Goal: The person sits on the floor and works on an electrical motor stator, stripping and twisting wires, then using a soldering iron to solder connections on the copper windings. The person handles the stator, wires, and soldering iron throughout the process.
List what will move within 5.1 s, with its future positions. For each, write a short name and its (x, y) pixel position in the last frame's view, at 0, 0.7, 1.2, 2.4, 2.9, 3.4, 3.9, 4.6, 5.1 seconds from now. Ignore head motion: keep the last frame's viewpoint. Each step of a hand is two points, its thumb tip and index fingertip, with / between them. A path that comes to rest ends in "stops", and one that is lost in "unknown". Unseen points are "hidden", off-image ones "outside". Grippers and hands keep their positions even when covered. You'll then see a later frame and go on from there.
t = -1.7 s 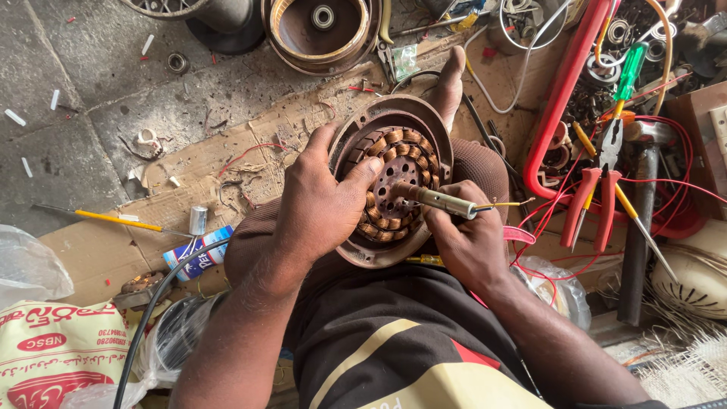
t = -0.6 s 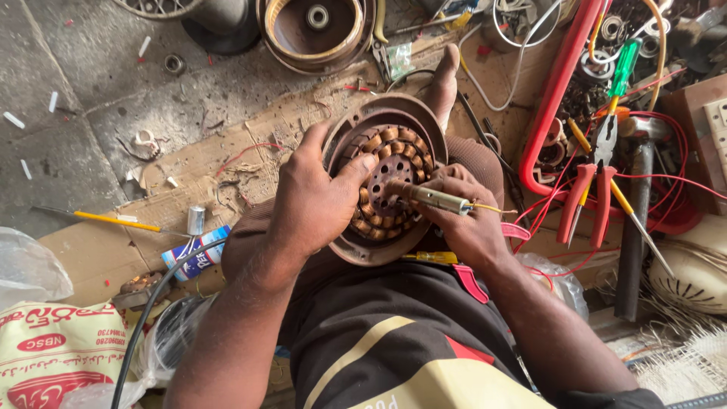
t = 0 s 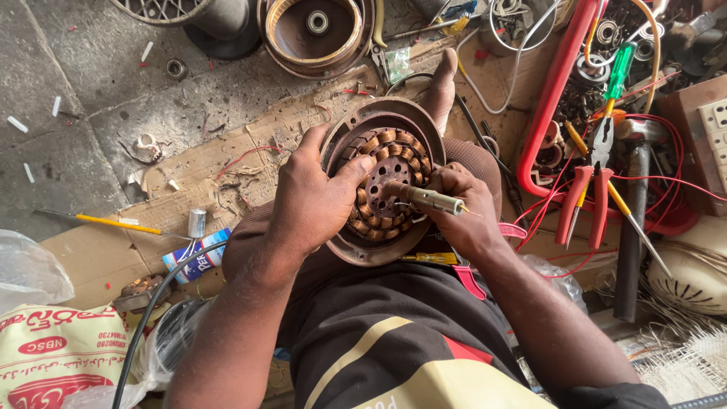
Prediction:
thin yellow and blue lead wires: (468, 211) (465, 211) (463, 211) hidden hidden (455, 211) (470, 174) (491, 207) (493, 204)
left hand: (367, 159)/(347, 131) (368, 158)/(347, 128) (366, 156)/(347, 131) (363, 147)/(349, 119) (357, 153)/(340, 122) (356, 156)/(339, 125) (353, 153)/(337, 123) stops
right hand: (412, 199)/(433, 206) (410, 198)/(416, 196) (426, 204)/(418, 189) (410, 203)/(410, 181) (413, 201)/(408, 185) (477, 183)/(501, 158) (418, 212)/(419, 198) (427, 231)/(423, 219) (419, 215)/(426, 206)

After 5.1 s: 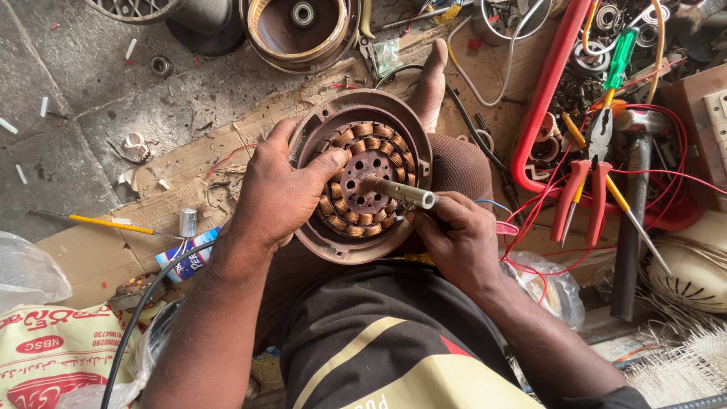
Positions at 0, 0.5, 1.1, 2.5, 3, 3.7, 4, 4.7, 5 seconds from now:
copper-wound motor stator with shaft and round housing: (362, 177) (362, 176) (364, 176) (361, 178) (363, 178) (371, 182) (376, 183) (378, 183) (373, 190)
thin yellow and blue lead wires: (486, 203) (484, 204) (420, 212) (409, 214) (407, 222) (411, 218) (415, 216) (420, 216) hidden
left hand: (341, 154)/(328, 127) (341, 153)/(328, 127) (343, 155)/(326, 126) (337, 154)/(325, 126) (339, 153)/(327, 127) (352, 163)/(329, 126) (359, 166)/(334, 121) (361, 165)/(335, 119) (353, 169)/(328, 128)
right hand: (412, 216)/(418, 206) (412, 215)/(410, 203) (437, 195)/(430, 184) (419, 230)/(417, 213) (412, 236)/(404, 209) (423, 229)/(418, 214) (426, 222)/(425, 210) (430, 216)/(431, 194) (429, 222)/(426, 206)

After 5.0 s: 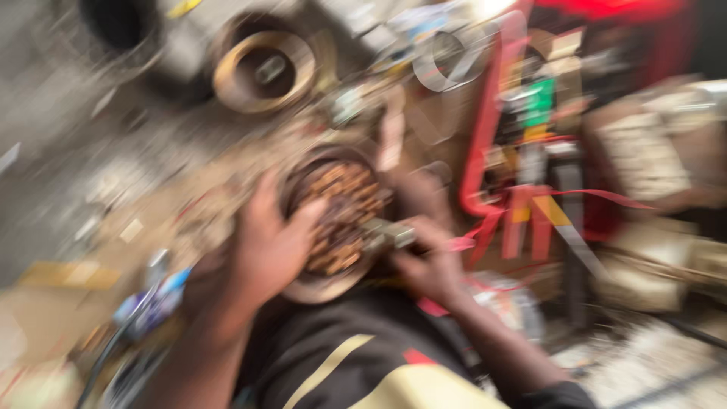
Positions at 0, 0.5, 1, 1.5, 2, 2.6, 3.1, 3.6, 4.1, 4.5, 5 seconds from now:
copper-wound motor stator with shaft and round housing: (335, 222) (329, 169) (325, 163) (324, 161) (336, 227) stops
thin yellow and blue lead wires: hidden hidden hidden hidden (454, 223) (459, 242) (452, 240) (459, 239) (453, 231) (448, 223) (448, 219)
left hand: (315, 204)/(292, 169) (334, 138)/(308, 112) (304, 157)/(280, 136) (305, 134)/(280, 117) (317, 214)/(289, 186) (311, 219)/(282, 181) stops
right hand: (391, 249)/(387, 234) (366, 187)/(363, 161) (338, 129)/(336, 105) (339, 127)/(335, 105) (401, 229)/(396, 224) (387, 265)/(386, 248) (386, 261)/(385, 247) (393, 248)/(394, 237) (384, 247)/(384, 238) (387, 246)/(386, 238) (387, 252)/(383, 235)

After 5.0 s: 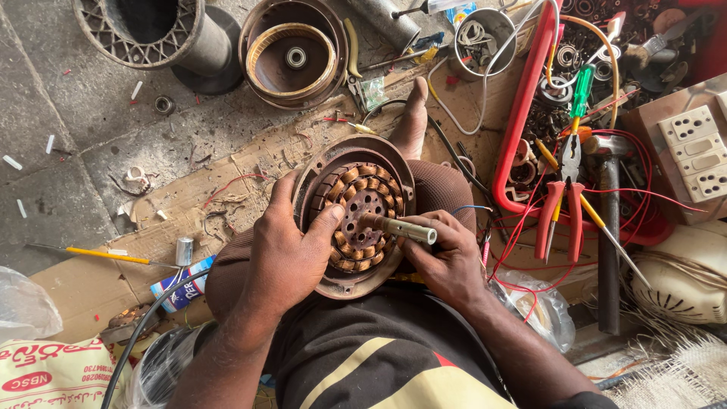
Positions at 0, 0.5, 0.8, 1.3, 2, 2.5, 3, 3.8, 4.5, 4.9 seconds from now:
copper-wound motor stator with shaft and round housing: (356, 217) (355, 217) (355, 217) (353, 218) (342, 216) (341, 215) (344, 215) (360, 219) stops
thin yellow and blue lead wires: (468, 212) (468, 212) (467, 212) (471, 222) (417, 238) (416, 238) (417, 238) (479, 220) (487, 224) (493, 232)
left hand: (335, 208)/(310, 172) (335, 208)/(311, 173) (334, 207)/(311, 172) (330, 204)/(310, 170) (316, 203)/(299, 172) (314, 203)/(303, 170) (319, 202)/(308, 173) (344, 219)/(315, 175) stops
right hand: (406, 241)/(403, 225) (402, 237)/(405, 230) (402, 236)/(404, 229) (415, 243)/(423, 230) (412, 247)/(424, 243) (410, 248)/(426, 247) (410, 247)/(427, 248) (410, 236)/(408, 225) (414, 235)/(413, 225) (418, 238)/(420, 230)

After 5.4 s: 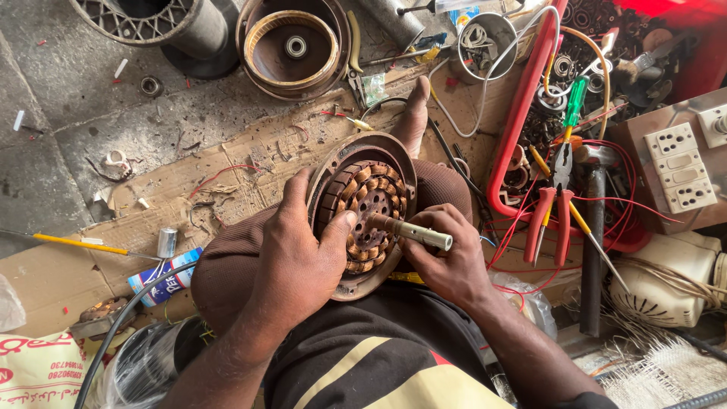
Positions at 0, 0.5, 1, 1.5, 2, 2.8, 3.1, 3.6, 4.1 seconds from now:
copper-wound motor stator with shaft and round housing: (362, 216) (362, 215) (362, 215) (363, 216) (364, 216) (362, 216) (361, 214) (349, 213) (348, 187)
thin yellow and blue lead wires: (486, 241) (485, 238) (480, 234) (480, 235) (479, 235) (478, 241) (400, 241) (393, 245) hidden
left hand: (348, 217)/(320, 170) (347, 215)/(321, 169) (347, 214)/(317, 165) (347, 214)/(319, 166) (347, 215)/(319, 167) (346, 213)/(318, 163) (343, 213)/(319, 164) (327, 209)/(312, 168) (335, 176)/(298, 138)
right hand: (410, 241)/(412, 228) (408, 240)/(408, 228) (411, 241)/(413, 234) (416, 246)/(415, 239) (410, 247)/(409, 237) (403, 254)/(408, 234) (408, 253)/(407, 237) (401, 255)/(404, 246) (399, 213)/(380, 199)

